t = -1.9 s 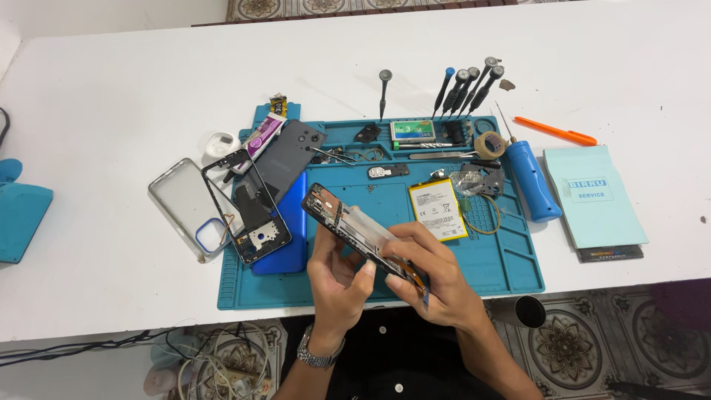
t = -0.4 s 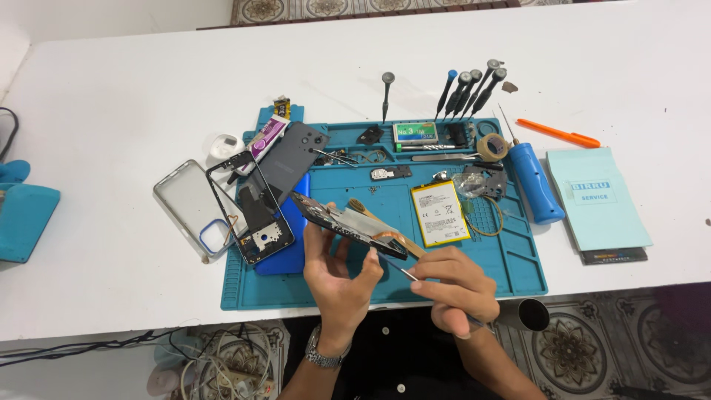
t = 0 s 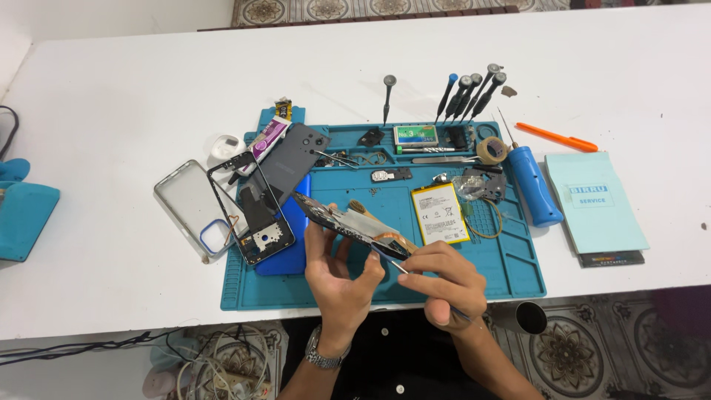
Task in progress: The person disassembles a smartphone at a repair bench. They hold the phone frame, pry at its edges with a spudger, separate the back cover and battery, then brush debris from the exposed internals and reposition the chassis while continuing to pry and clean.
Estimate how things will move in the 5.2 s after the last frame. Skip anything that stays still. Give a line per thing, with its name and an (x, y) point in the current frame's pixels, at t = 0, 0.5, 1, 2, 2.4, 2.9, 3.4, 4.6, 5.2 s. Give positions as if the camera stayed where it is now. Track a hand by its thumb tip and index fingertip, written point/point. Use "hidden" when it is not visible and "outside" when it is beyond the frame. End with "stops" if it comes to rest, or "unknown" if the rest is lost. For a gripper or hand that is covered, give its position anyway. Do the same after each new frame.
blue-handled craft knife: (427, 287) (431, 291) (441, 258) (476, 216) (447, 209) (407, 224) stops
right hand: (434, 322)/(403, 276) (414, 302)/(410, 268) (430, 252)/(440, 234) (427, 232)/(441, 203) (397, 234)/(405, 205) (466, 206)/(468, 194) (481, 212)/(473, 187) (409, 256)/(410, 243) (404, 255)/(406, 245)

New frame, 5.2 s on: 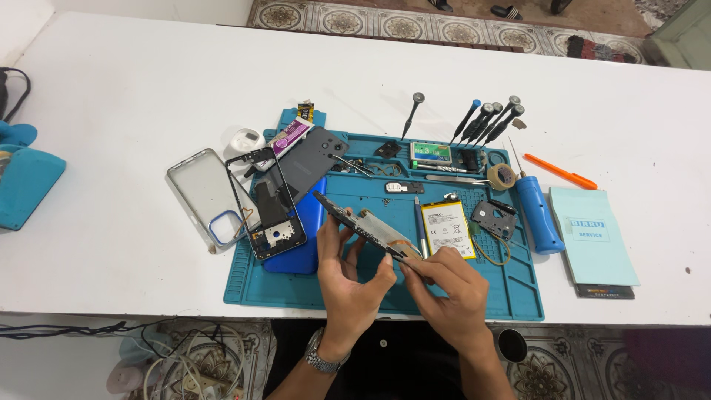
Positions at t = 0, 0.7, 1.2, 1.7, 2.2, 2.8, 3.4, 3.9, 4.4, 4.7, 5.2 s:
smartphone chassis with black screen: (364, 232) (364, 232) (361, 232) (353, 247) (352, 266) (358, 272) (371, 272) (369, 269) (347, 267) (333, 271) (329, 272)
thin clear plastic pry sheet: hidden hidden hidden hidden (413, 272) (418, 257) (425, 248) (427, 250) (419, 256) (412, 262) (413, 270)
left hand: (390, 259)/(344, 205) (390, 259)/(341, 205) (384, 258)/(342, 206) (377, 252)/(320, 212) (395, 271)/(329, 233) (408, 288)/(353, 236) (404, 279)/(366, 235) (398, 281)/(358, 230) (368, 277)/(326, 221) (341, 286)/(319, 237) (325, 286)/(316, 239)
right hand: (404, 267)/(408, 257) (405, 266)/(409, 257) (401, 269)/(408, 264) (394, 283)/(396, 273) (417, 288)/(415, 249) (414, 267)/(394, 286) (421, 253)/(401, 254) (427, 254)/(409, 260) (416, 260)/(397, 270) (405, 264)/(388, 280) (408, 273)/(398, 291)

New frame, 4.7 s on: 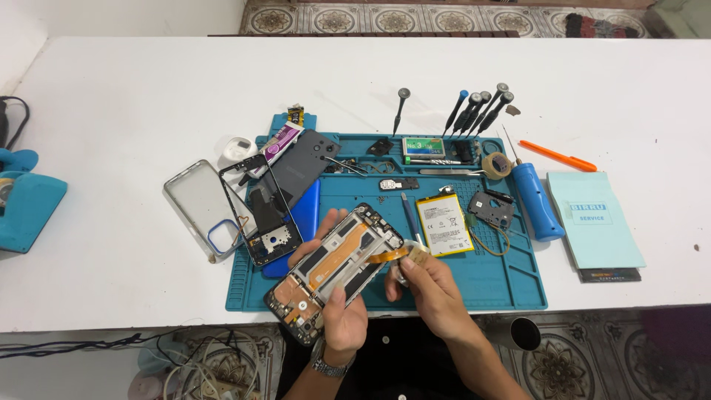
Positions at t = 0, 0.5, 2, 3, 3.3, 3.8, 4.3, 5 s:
smartphone chassis with black screen: (334, 272) (330, 273) (334, 276) (338, 273) (347, 271) (369, 269) (395, 251) (376, 237)
thin clear plastic pry sheet: (414, 258) (415, 266) (419, 268) (422, 263) (427, 258) (436, 251) (459, 243) (406, 277)
left hand: (342, 287)/(318, 239) (327, 287)/(315, 241) (342, 285)/(324, 238) (353, 281)/(327, 236) (362, 277)/(334, 237) (407, 288)/(353, 232) (373, 269)/(376, 221) (343, 262)/(338, 239)
right hand: (408, 260)/(393, 277) (411, 269)/(403, 288) (414, 271)/(408, 293) (417, 263)/(414, 286) (420, 257)/(412, 280) (430, 250)/(412, 252) (450, 245)/(429, 235) (391, 280)/(380, 297)

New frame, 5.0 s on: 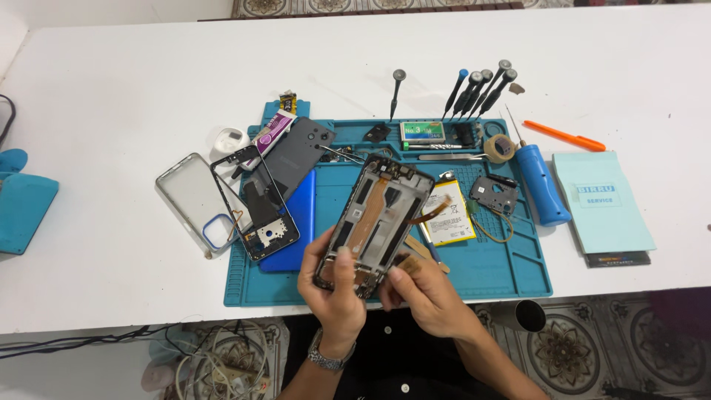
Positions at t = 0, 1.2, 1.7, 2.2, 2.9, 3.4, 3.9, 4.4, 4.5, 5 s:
smartphone chassis with black screen: (375, 226) (349, 241) (320, 239) (314, 235) (306, 262) (297, 271) (314, 264) (324, 257) (324, 256) (336, 249)
thin clear plastic pry sheet: (408, 266) (393, 273) (386, 288) (381, 286) (374, 283) (375, 274) (386, 270) (396, 267) (396, 268) (391, 258)
left hand: (343, 252)/(337, 229) (367, 249)/(356, 235) (327, 243)/(329, 230) (309, 237)/(320, 228) (361, 260)/(331, 230) (337, 272)/(322, 214) (347, 258)/(359, 236) (335, 265)/(372, 243) (335, 265)/(373, 244) (347, 265)/(379, 243)
right hand: (392, 269)/(382, 286) (390, 277)/(402, 288) (373, 299)/(394, 300) (359, 299)/(373, 293) (365, 299)/(368, 267) (371, 283)/(378, 280) (390, 261)/(392, 269) (401, 254)/(400, 259) stops

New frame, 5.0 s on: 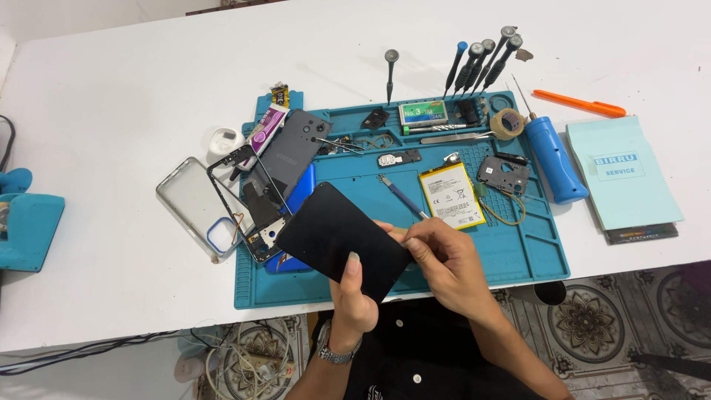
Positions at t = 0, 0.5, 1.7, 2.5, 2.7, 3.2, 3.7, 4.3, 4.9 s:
smartphone chassis with black screen: (343, 241) (313, 249) (334, 240) (331, 240) (320, 246) (329, 245) (351, 238) (367, 241) (369, 241)
thin clear plastic pry sheet: (400, 245) (394, 236) (400, 235) (399, 232) (402, 229) (400, 238) (405, 236) (413, 238) (414, 232)
left hand: (355, 257)/(387, 232) (322, 256)/(350, 221) (355, 252)/(375, 224) (346, 251)/(367, 223) (340, 256)/(358, 222) (349, 254)/(367, 221) (363, 257)/(377, 216) (374, 264)/(403, 249) (361, 265)/(391, 235)
right hand: (410, 242)/(406, 244) (402, 251)/(396, 231) (416, 237)/(411, 250) (408, 240)/(402, 241) (411, 236)/(409, 240) (408, 244)/(402, 249) (417, 239)/(410, 244) (423, 240)/(416, 244) (426, 236)/(420, 242)

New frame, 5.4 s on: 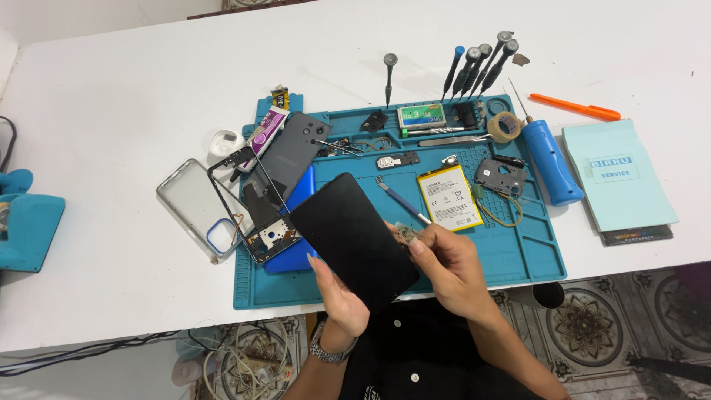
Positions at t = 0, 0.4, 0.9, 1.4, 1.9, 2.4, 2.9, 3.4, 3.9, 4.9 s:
smartphone chassis with black screen: (354, 242) (360, 244) (370, 245) (371, 246) (369, 244) (374, 249) (383, 249) (406, 253) (365, 240) (321, 249)
thin clear plastic pry sheet: (404, 236) (407, 237) (414, 237) (418, 236) (415, 233) (419, 239) (426, 240) (432, 244) (408, 242) (409, 244)
left hand: (315, 258)/(356, 227) (322, 261)/(333, 220) (338, 253)/(402, 246) (336, 255)/(399, 251) (331, 257)/(413, 254) (339, 254)/(407, 258) (346, 253)/(419, 261) (379, 263)/(423, 275) (336, 261)/(378, 231) (280, 276)/(345, 226)
right hand: (415, 247)/(419, 262) (420, 245)/(416, 259) (426, 243)/(421, 257) (432, 237)/(428, 242) (429, 241)/(429, 254) (428, 242)/(417, 245) (439, 239)/(428, 242) (446, 236)/(439, 247) (423, 240)/(418, 248) (422, 243)/(416, 244)

